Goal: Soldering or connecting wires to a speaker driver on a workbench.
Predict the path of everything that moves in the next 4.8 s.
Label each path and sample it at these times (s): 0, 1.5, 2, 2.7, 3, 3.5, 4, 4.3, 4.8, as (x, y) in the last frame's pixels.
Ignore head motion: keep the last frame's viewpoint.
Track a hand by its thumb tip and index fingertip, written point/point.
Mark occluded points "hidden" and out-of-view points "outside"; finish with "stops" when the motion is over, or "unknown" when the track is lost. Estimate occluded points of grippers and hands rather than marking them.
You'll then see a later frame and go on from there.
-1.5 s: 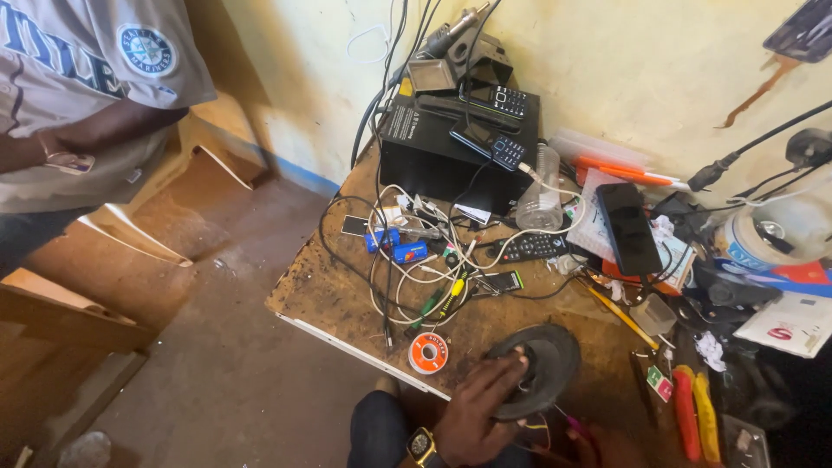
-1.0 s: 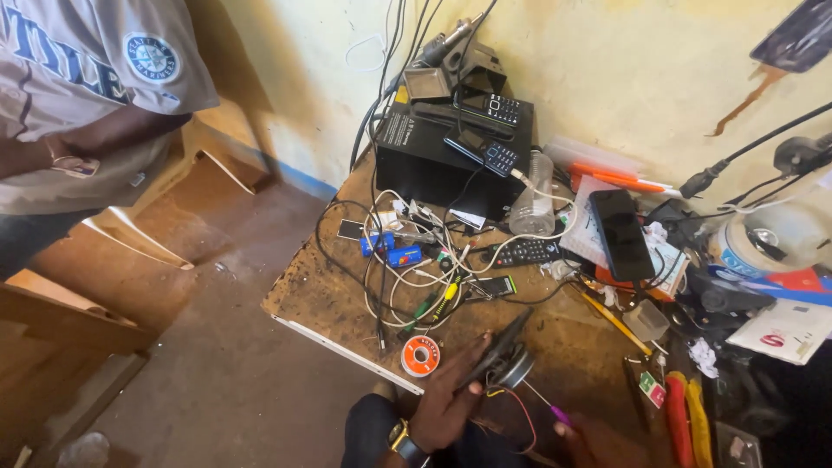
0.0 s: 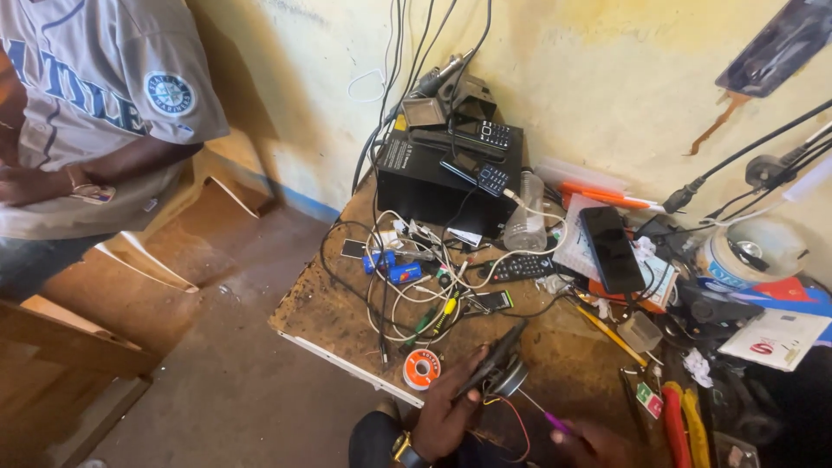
round black speaker driver with wires: (499, 367) (490, 353) (491, 359) (490, 355) (491, 356) (485, 350) stops
purple-handled screwdriver: (553, 419) (547, 402) (549, 414) (551, 414) (547, 406) (549, 415) (544, 406) (548, 414) (542, 410)
left hand: (478, 391)/(486, 351) (458, 372)/(475, 342) (460, 375)/(477, 343) (459, 374)/(471, 341) (461, 374)/(477, 344) (454, 368)/(464, 344) (456, 372)/(470, 347) (455, 372)/(462, 359) (451, 367)/(463, 359)
right hand: (558, 434)/(557, 425) (588, 440)/(563, 407) (559, 433)/(556, 418) (567, 419)/(552, 417) (559, 461)/(563, 409) (559, 413)/(544, 412) (567, 439)/(552, 406) (557, 428)/(548, 419) (578, 458)/(558, 411)

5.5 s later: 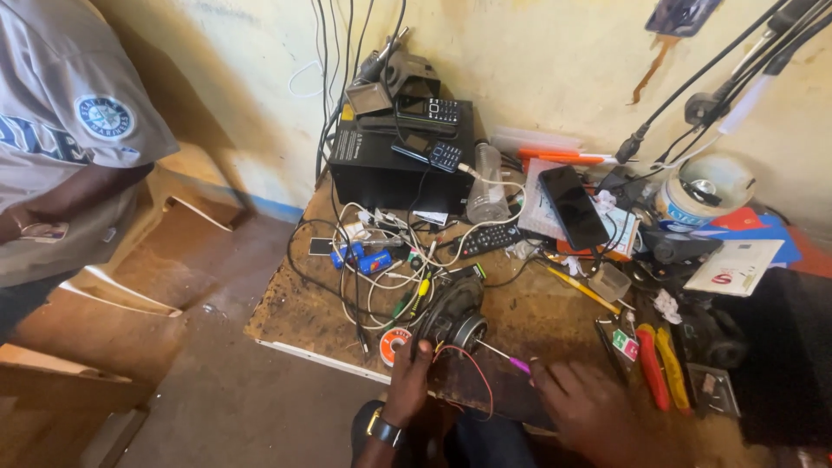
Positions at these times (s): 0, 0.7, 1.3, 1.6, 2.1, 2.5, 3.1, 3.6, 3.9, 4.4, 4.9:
round black speaker driver with wires: (456, 316) (460, 319) (459, 322) (466, 321) (468, 332) (469, 330) (494, 344) stops
purple-handled screwdriver: (520, 365) (527, 371) (524, 371) (531, 365) (530, 374) (532, 376) (556, 380) (549, 378) stops
left hand: (423, 341)/(434, 350) (429, 343)/(444, 326) (429, 345)/(445, 347) (438, 347)/(445, 324) (439, 353)/(445, 323) (442, 354)/(447, 323) (501, 390)/(474, 331) (512, 398)/(483, 344) (511, 400)/(486, 354) (483, 370)/(482, 320) (489, 359)/(484, 327)
right hand: (549, 394)/(536, 366) (536, 377)/(528, 379) (532, 383)/(524, 376) (541, 376)/(539, 378) (545, 393)/(541, 374) (545, 382)/(537, 392) (558, 394)/(556, 377) (549, 387)/(553, 379) stops

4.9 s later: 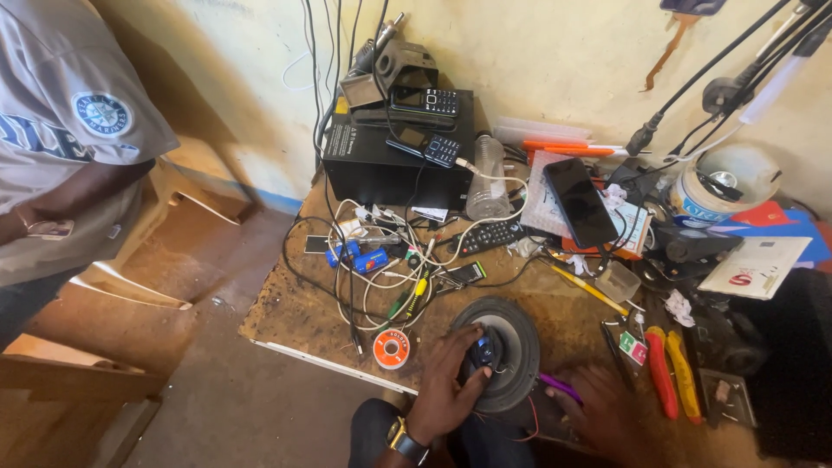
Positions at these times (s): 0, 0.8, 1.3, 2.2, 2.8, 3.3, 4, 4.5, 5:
round black speaker driver with wires: (494, 354) (485, 343) (468, 332) (473, 336) (472, 339) (475, 340) (481, 345) (483, 346) (487, 351)
purple-handled screwdriver: (554, 382) (548, 386) (532, 382) (533, 390) (536, 399) (535, 399) (539, 398) stops
left hand: (487, 367)/(482, 332) (463, 393)/(474, 339) (458, 364)/(461, 351) (458, 366)/(459, 366) (457, 369)/(461, 351) (459, 371)/(458, 347) (464, 376)/(464, 337) (464, 378)/(464, 340) (469, 381)/(474, 344)
right hand: (552, 392)/(557, 385) (546, 396)/(556, 395) (562, 403)/(545, 379) (560, 416)/(550, 389) (542, 423)/(545, 403) (548, 418)/(553, 404) (574, 424)/(556, 402) (550, 432)/(549, 412) (566, 430)/(552, 397)

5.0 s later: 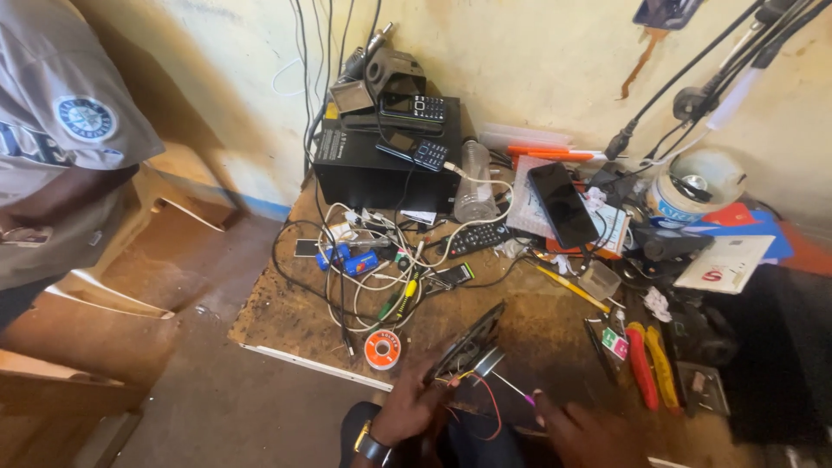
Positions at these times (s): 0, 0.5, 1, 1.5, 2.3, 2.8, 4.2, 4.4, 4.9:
round black speaker driver with wires: (474, 348) (470, 343) (474, 346) (474, 347) (464, 339) (456, 339) stops
purple-handled screwdriver: (529, 398) (530, 403) (531, 399) (533, 401) (520, 389) (515, 386) (516, 384) (517, 386) (510, 383)
left hand: (457, 377)/(462, 342) (456, 375)/(452, 335) (468, 381)/(461, 334) (475, 387)/(459, 333) (453, 351)/(463, 325) (445, 326)/(450, 288) (451, 328)/(456, 289) (450, 328)/(460, 294) (449, 328)/(450, 295)
right hand: (552, 425)/(538, 392) (537, 424)/(535, 407) (544, 418)/(537, 392) (544, 417)/(538, 395) (535, 412)/(527, 391) (540, 410)/(521, 386) (538, 402)/(526, 388) (535, 406)/(525, 380) (544, 405)/(519, 378)

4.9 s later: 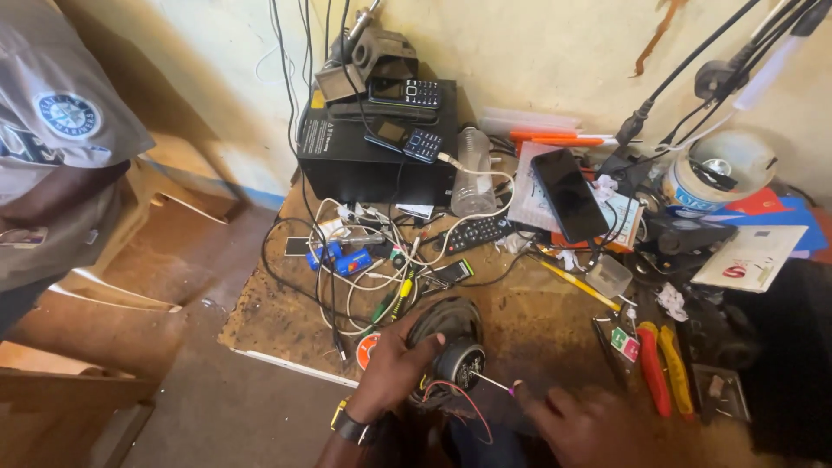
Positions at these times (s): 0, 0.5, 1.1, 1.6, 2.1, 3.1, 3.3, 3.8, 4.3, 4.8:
purple-handled screwdriver: (511, 391) (514, 400) (516, 402) (509, 395) (519, 408) (522, 404) (525, 402) (502, 393) (500, 389) (517, 396)
left hand: (443, 336)/(446, 299) (444, 340)/(454, 307) (441, 341)/(452, 306) (429, 340)/(438, 304) (432, 339)/(443, 305) (434, 342)/(441, 304) (436, 343)/(447, 303) (425, 339)/(435, 304) (425, 337)/(431, 302) (430, 342)/(438, 303)
right hand: (547, 416)/(520, 387) (537, 424)/(522, 394) (528, 415)/(511, 403) (530, 436)/(528, 408) (534, 427)/(509, 399) (530, 429)/(513, 397) (545, 430)/(515, 395) (530, 431)/(511, 393) (531, 423)/(512, 388) (544, 427)/(506, 392)

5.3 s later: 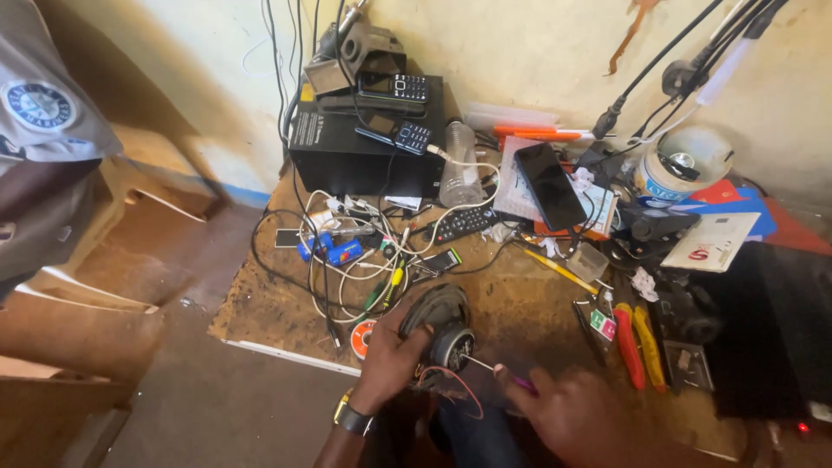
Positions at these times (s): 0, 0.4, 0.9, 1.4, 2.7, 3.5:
round black speaker driver with wires: (438, 334) (441, 331) (443, 335) (456, 341) (476, 342) (488, 331)
purple-handled screwdriver: (512, 378) (503, 370) (498, 371) (512, 386) (552, 289) (552, 289)
left hand: (427, 326)/(434, 286) (428, 327)/(439, 288) (426, 327)/(433, 288) (438, 334)/(439, 301) (448, 345)/(438, 320) (483, 384)/(478, 373)
right hand: (535, 400)/(504, 375) (526, 402)/(503, 372) (522, 408)/(501, 371) (545, 415)/(523, 382) (530, 333)/(513, 332) (482, 467)/(477, 460)

